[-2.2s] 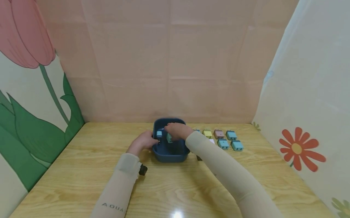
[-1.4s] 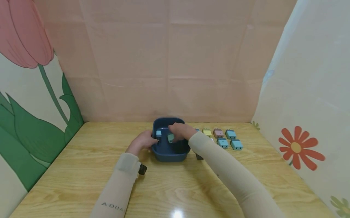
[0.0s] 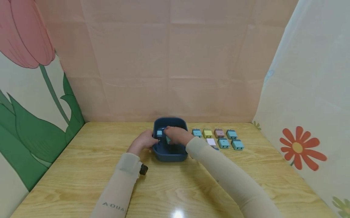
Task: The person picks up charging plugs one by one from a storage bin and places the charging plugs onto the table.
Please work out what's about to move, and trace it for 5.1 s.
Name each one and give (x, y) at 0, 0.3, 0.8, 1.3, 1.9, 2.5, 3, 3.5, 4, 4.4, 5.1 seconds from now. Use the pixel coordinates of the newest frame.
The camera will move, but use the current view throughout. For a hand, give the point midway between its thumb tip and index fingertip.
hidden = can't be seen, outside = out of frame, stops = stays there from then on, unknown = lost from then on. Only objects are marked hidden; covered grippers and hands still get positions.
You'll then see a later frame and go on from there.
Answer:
mint green charging plug: (168, 140) (169, 141) (169, 142) (169, 142) (170, 138) (175, 135) (183, 134) (198, 132) (214, 133) (226, 136) (229, 145)
right hand: (177, 140) (177, 141) (177, 142) (177, 143) (177, 139) (181, 135) (189, 135) (205, 133) (220, 135) (233, 137) (237, 147)

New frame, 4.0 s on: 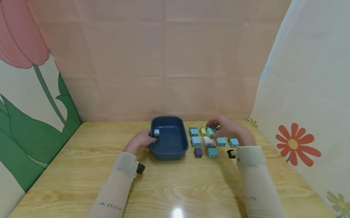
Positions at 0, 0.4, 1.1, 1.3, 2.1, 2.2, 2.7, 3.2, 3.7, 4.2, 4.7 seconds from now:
mint green charging plug: (211, 131) (223, 134) (226, 143) (225, 144) (225, 149) (225, 150) (225, 152) stops
right hand: (217, 133) (229, 135) (234, 144) (234, 145) (234, 150) (234, 150) stops

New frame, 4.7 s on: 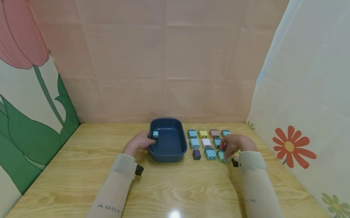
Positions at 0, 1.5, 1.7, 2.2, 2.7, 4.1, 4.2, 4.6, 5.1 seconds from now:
light blue charging plug: (155, 134) (155, 134) (155, 134) (155, 134) (155, 134) (155, 134) (155, 134) (158, 139) (162, 144)
right hand: (232, 155) (234, 154) (234, 154) (232, 148) (223, 136) (168, 132) (167, 133) (166, 138) (172, 145)

